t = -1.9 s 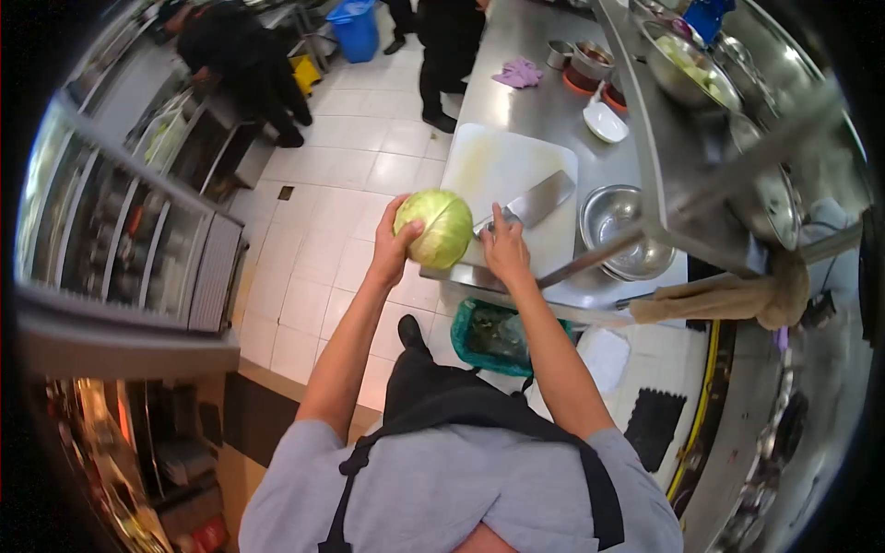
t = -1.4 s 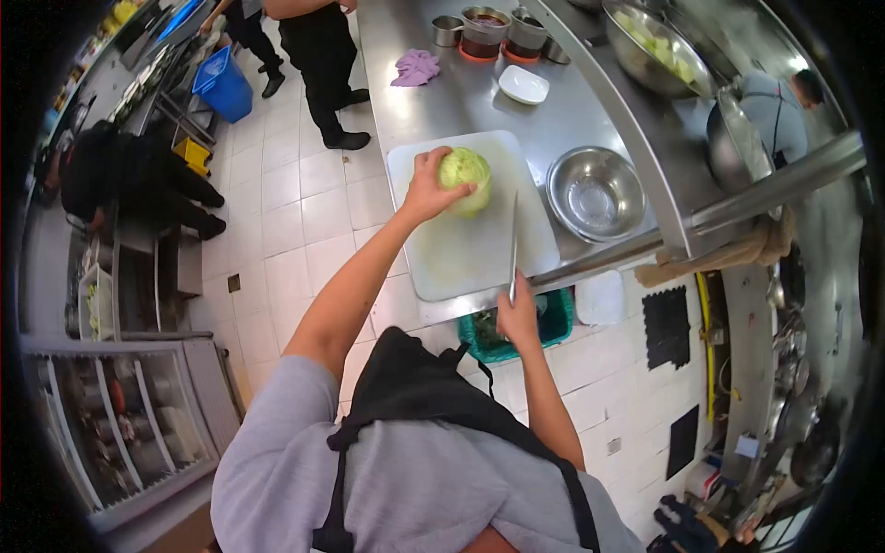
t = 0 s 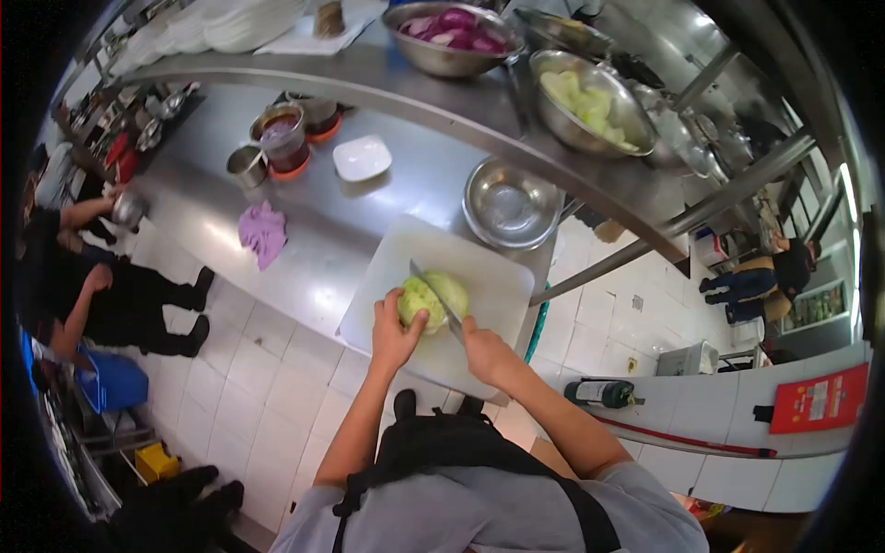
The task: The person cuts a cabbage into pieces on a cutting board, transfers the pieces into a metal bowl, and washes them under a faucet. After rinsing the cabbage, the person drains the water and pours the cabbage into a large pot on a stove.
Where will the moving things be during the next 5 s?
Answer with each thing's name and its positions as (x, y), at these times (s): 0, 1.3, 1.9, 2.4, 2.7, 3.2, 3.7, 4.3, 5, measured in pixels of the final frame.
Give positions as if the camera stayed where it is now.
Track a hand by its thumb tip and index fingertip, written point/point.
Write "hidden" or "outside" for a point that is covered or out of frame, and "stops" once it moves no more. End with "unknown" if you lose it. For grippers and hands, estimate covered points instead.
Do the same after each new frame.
green cabbage: (433, 300) (450, 298) (402, 325) (401, 298) (404, 299) (409, 299) (408, 300) (410, 305) (415, 299)
steel cleaver: (438, 300) (442, 292) (440, 310) (457, 326) (443, 307) (436, 241) (422, 285) (414, 259) (488, 317)
left hand: (426, 315)/(401, 292) (449, 304)/(423, 268) (392, 308)/(373, 297) (382, 323)/(392, 305) (396, 314)/(384, 295) (400, 318)/(387, 299) (399, 320)/(389, 301) (387, 324)/(379, 311) (443, 319)/(412, 275)
right hand: (475, 349)/(472, 333) (456, 341)/(460, 331) (461, 347)/(463, 336) (470, 354)/(475, 352) (459, 338)/(463, 328) (448, 291)/(457, 277) (442, 317)/(441, 305) (438, 317)/(441, 305) (499, 354)/(507, 351)

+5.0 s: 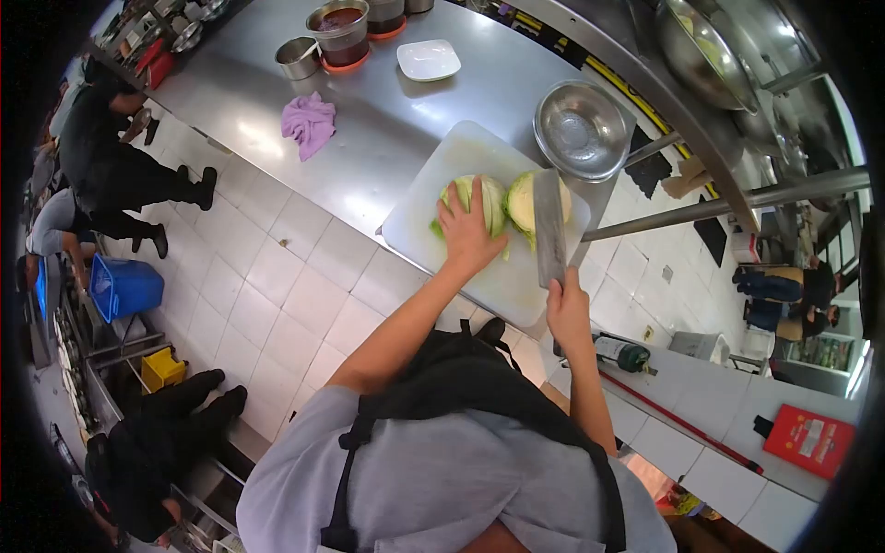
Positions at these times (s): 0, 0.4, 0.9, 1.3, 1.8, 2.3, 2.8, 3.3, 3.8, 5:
green cabbage: (473, 206) (470, 203) (473, 187) (442, 164) (464, 225) (458, 245) (465, 200) (455, 203) (455, 197) (465, 186)
steel cleaver: (550, 238) (545, 293) (539, 275) (506, 251) (511, 253) stops
left hand: (498, 233)/(476, 179) (451, 223)/(480, 186) (501, 224)/(501, 171) (452, 158)/(442, 136) (404, 203)/(443, 191) (413, 227)/(453, 213) (463, 218)/(460, 177) (430, 225)/(425, 225) (421, 192)/(422, 189) (476, 215)/(476, 191)
right hand: (554, 281)/(562, 279) (553, 332)/(559, 329) (558, 326)/(557, 305) (531, 292)/(532, 269) (496, 245)/(492, 227) (560, 203)/(554, 194) (598, 271)/(598, 255) (524, 250)/(519, 239) (439, 234)/(438, 230) (511, 162)/(512, 164)

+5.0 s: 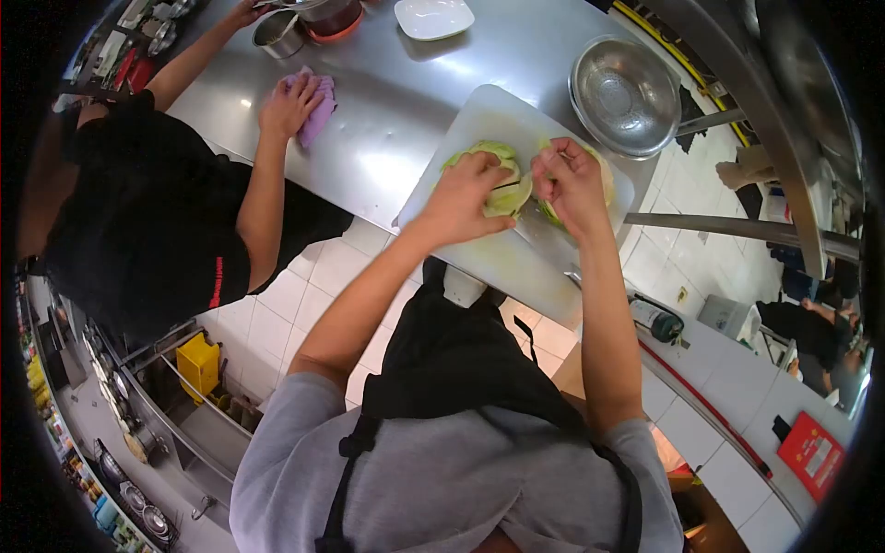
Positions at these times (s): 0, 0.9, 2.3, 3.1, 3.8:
green cabbage: (491, 180) (495, 185) (484, 190) (501, 178) (475, 201)
left hand: (505, 212)/(504, 183) (492, 221)/(488, 162) (477, 219)/(455, 175) (506, 212)/(509, 147) (452, 176)/(440, 172)
right hand: (547, 150)/(548, 151) (544, 198)/(541, 176) (463, 155)/(459, 147) (692, 274)/(693, 263) (585, 286)/(589, 272)

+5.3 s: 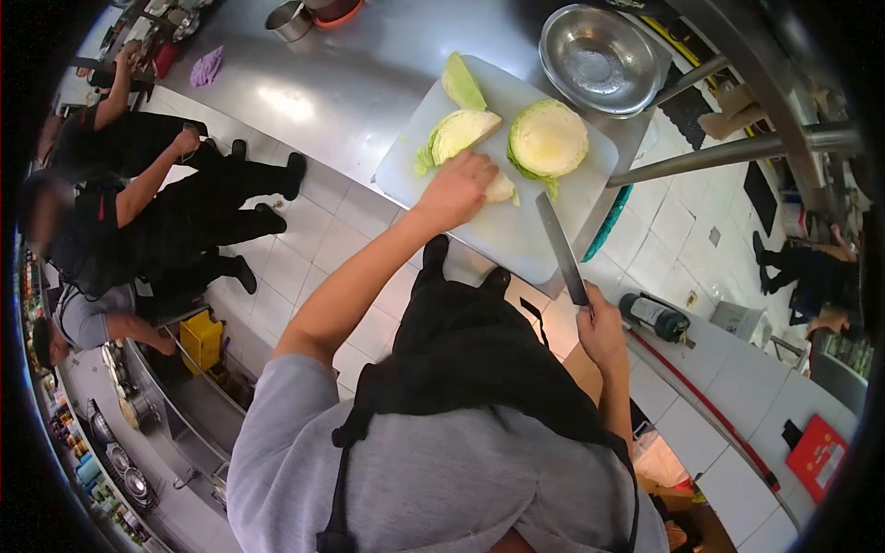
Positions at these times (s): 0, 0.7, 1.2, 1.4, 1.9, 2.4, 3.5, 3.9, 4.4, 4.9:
green cabbage: (480, 169) (490, 180) (482, 190) (486, 187) (440, 169) (466, 134) (449, 172) (451, 159) (450, 166) (444, 164)
steel cleaver: (563, 254) (547, 241) (517, 218) (508, 207) (493, 229) (530, 222) (466, 173) (457, 136) (504, 201) (488, 213)
left hand: (482, 194)/(494, 177) (484, 184)/(500, 164) (454, 200)/(459, 171) (475, 210)/(472, 182) (420, 195)/(408, 184) (464, 154)/(451, 116) (459, 207)/(426, 162) (457, 200)/(430, 155) (455, 178)/(435, 162) (444, 175)/(436, 161)
right hand: (587, 308)/(584, 283) (565, 284)/(569, 278) (543, 272)/(546, 261) (533, 258)/(535, 248) (522, 271)/(529, 263) (548, 268)/(556, 262) (496, 232)/(499, 220) (485, 192)/(485, 184) (527, 250)/(534, 239) (512, 254)/(519, 240)

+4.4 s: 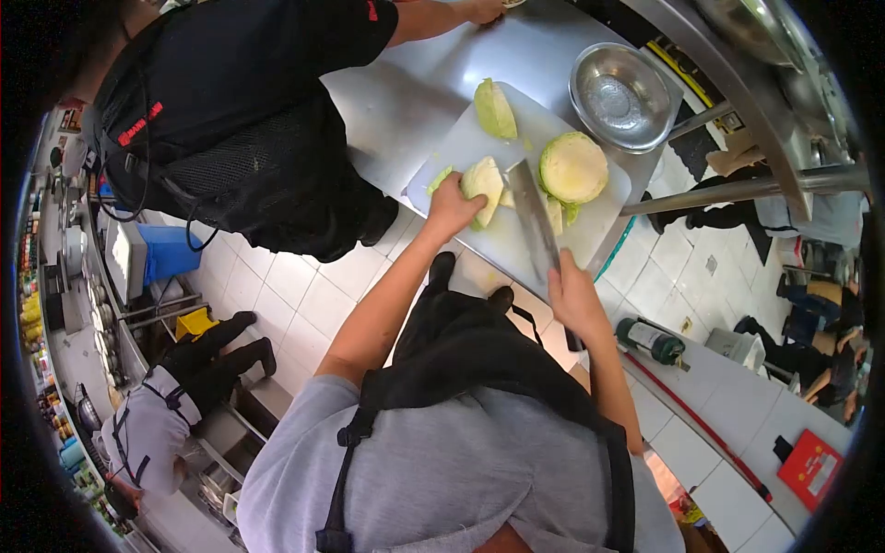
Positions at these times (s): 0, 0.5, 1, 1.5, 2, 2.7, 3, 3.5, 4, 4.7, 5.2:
green cabbage: (481, 188) (475, 185) (467, 175) (465, 174) (465, 173) (475, 187) (479, 186) (473, 188) (484, 184) (492, 95) (433, 132)
steel cleaver: (535, 225) (518, 236) (532, 225) (505, 220) (523, 191) (506, 205) (511, 203) (493, 173) (479, 178) (490, 196) (468, 196)
left hand: (486, 199)/(466, 182) (475, 196)/(467, 182) (457, 173)/(452, 169) (463, 180)/(442, 167) (437, 185)/(452, 157) (458, 196)/(468, 173) (456, 197)/(463, 181) (453, 199)/(459, 183) (457, 199)/(466, 188) (497, 97)/(491, 83) (432, 141)/(440, 107)
right hand: (552, 272)/(559, 262) (537, 275)/(543, 261) (547, 274)/(555, 264) (523, 261)/(528, 250) (535, 242)/(541, 234) (537, 249)/(543, 240) (542, 247)/(549, 237) (515, 220)/(523, 212) (499, 222)/(505, 215) (510, 250)/(513, 234) (485, 230)/(490, 197)

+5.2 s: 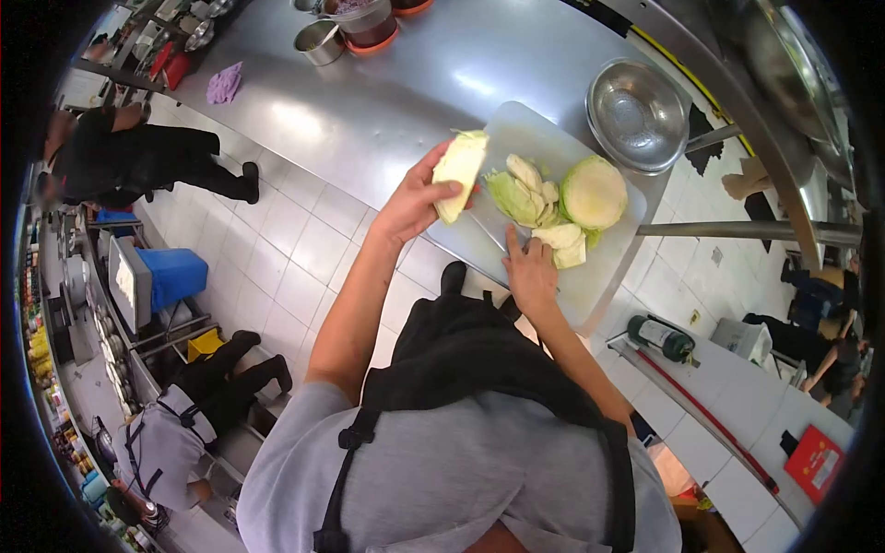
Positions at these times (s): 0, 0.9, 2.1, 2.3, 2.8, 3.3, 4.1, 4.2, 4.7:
green cabbage: (459, 174) (480, 209) (490, 213) (489, 202) (502, 202) (558, 225) (485, 210) (487, 208) (456, 187)
steel cleaver: (491, 228) (499, 213) (591, 273) (591, 276) (622, 301) (672, 342) (544, 276) (529, 270) (530, 260)
left hand: (461, 188)/(463, 144) (477, 233)/(465, 204) (493, 200)/(501, 194) (492, 196)/(491, 182) (500, 196)/(499, 187) (639, 294)/(645, 284) (480, 219)/(461, 193) (485, 223)/(465, 198) (442, 194)/(441, 178)
right hand: (509, 262)/(513, 229) (513, 258)/(520, 252) (599, 326)/(603, 321) (600, 329)/(605, 323) (621, 353)/(624, 350) (658, 375)/(657, 372) (565, 317)/(570, 321) (550, 307)/(557, 312) (549, 300)/(556, 297)

